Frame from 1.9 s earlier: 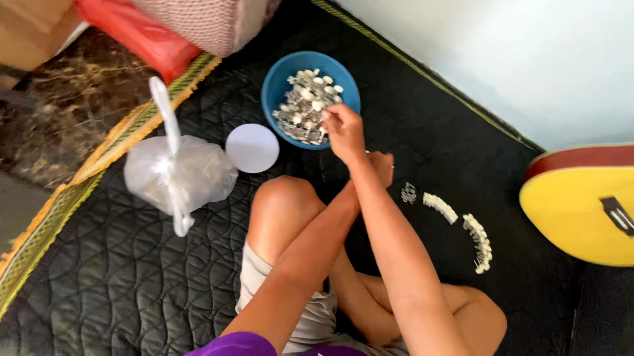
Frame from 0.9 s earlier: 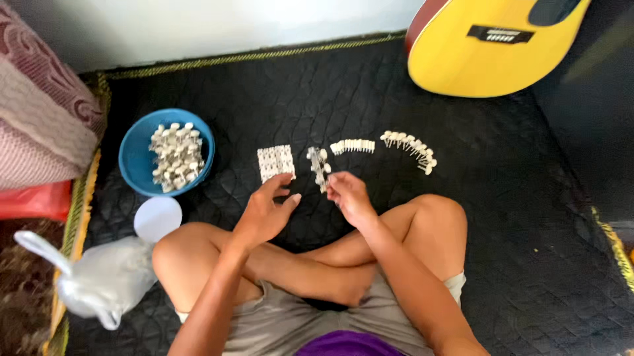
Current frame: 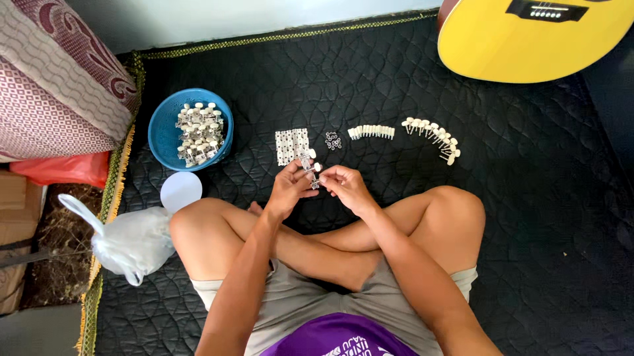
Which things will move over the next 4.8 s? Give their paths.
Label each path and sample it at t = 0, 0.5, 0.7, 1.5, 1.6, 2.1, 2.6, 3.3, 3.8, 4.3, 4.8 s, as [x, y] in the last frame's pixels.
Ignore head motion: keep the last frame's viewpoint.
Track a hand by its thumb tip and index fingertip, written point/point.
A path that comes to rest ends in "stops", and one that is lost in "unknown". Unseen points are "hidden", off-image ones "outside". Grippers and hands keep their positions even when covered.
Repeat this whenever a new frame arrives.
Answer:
small black-handled screwdriver: hidden hidden hidden [348, 186] [348, 185] [341, 179] [314, 202] [312, 198] [311, 196] [316, 197] [319, 195]
left hand: [311, 174]/[311, 160] [310, 175]/[310, 162] [310, 175]/[310, 162] [299, 163]/[301, 165] [299, 163]/[302, 164] [297, 160]/[295, 159] [305, 168]/[305, 152] [309, 171]/[311, 157] [308, 169]/[311, 156] [314, 172]/[318, 165] [317, 172]/[320, 166]
right hand: [321, 179]/[321, 176] [322, 181]/[322, 176] [332, 177]/[330, 173] [349, 195]/[354, 179] [350, 194]/[353, 178] [339, 190]/[343, 179] [317, 203]/[312, 188] [315, 194]/[312, 185] [314, 192]/[310, 183] [322, 187]/[315, 181] [327, 188]/[322, 179]

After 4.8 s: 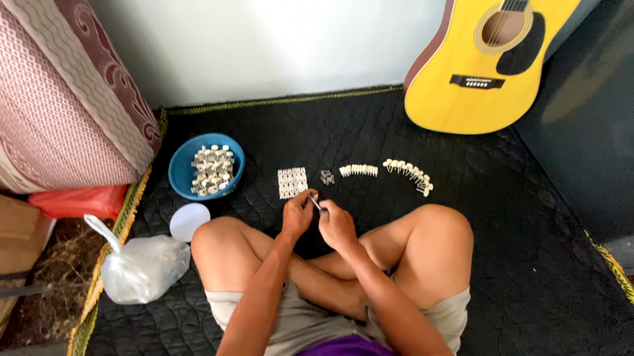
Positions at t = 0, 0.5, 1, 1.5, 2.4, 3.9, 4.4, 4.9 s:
metal guitar tuner strip with three white knobs: [309, 201] [303, 200] [303, 195] [295, 196] stops
left hand: [316, 198]/[318, 193] [309, 196]/[311, 192] [309, 192]/[312, 191] [302, 193]/[303, 192] [300, 193]/[301, 190] stops
right hand: [324, 210]/[320, 204] [326, 206]/[323, 226] [327, 202]/[317, 209] [317, 197]/[312, 198] [317, 202]/[314, 197] [321, 202]/[320, 216] [321, 204]/[320, 216] [318, 205]/[312, 204]

